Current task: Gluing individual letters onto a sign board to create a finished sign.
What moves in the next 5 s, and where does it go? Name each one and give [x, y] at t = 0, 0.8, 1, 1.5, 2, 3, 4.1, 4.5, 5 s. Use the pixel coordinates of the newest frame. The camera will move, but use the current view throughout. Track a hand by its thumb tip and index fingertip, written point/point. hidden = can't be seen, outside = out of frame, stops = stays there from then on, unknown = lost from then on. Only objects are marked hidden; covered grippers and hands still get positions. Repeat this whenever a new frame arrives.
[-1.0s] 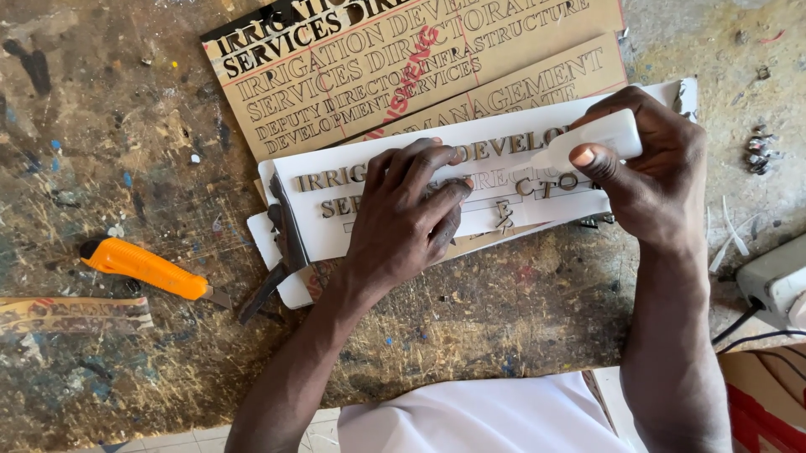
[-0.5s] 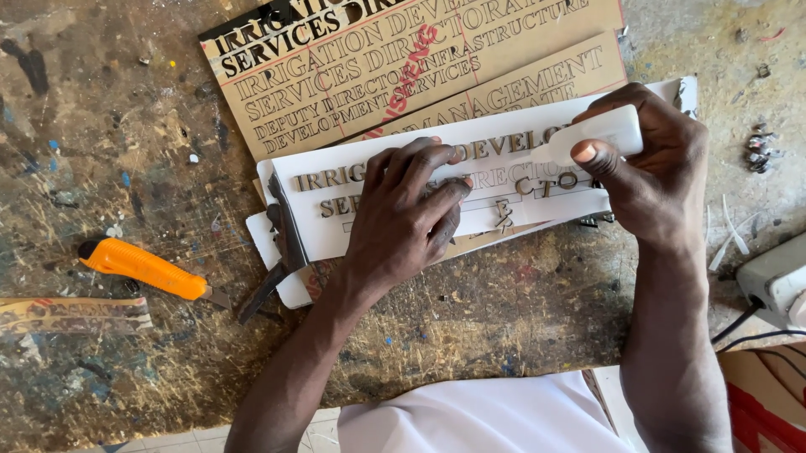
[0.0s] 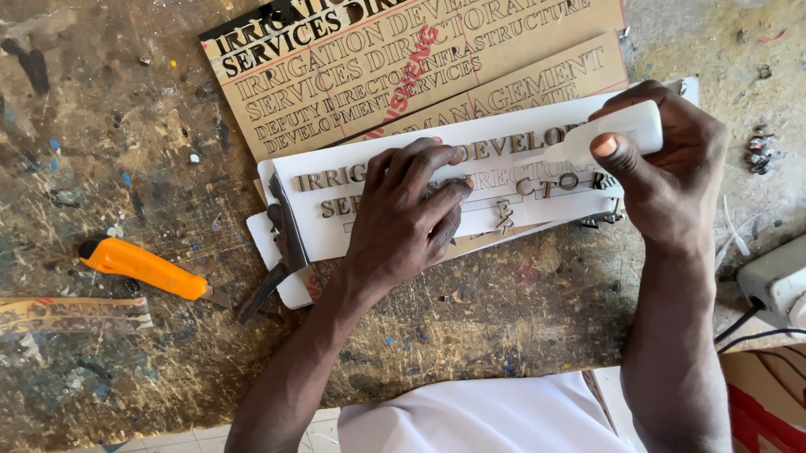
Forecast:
small white glue bottle with long nozzle: [609, 135] [602, 140] [603, 139] [606, 139] [604, 136] [606, 134] [644, 96] [650, 88] [654, 78]
right hand: [595, 140]/[598, 124] [584, 144]/[589, 135] [584, 142]/[589, 135] [587, 142]/[591, 133] [589, 144]/[588, 133] [590, 141]/[592, 126] [626, 127]/[647, 73] [632, 108]/[665, 62] [634, 99]/[674, 48]

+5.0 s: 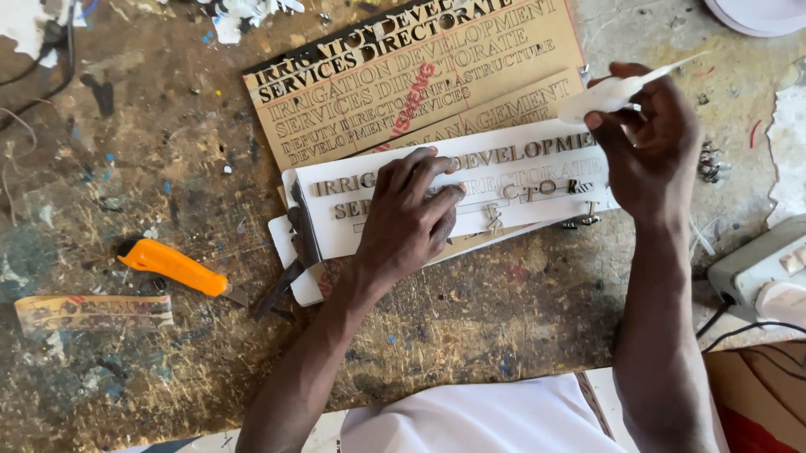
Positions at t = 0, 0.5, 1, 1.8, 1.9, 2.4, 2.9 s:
small white glue bottle with long nozzle: [603, 98] [545, 57] [514, 63] stops
right hand: [588, 113]/[613, 74] [543, 80]/[547, 36] [523, 81]/[522, 27] [581, 114]/[578, 93] [581, 115]/[576, 95] [600, 116]/[589, 98] [524, 158]/[515, 142]

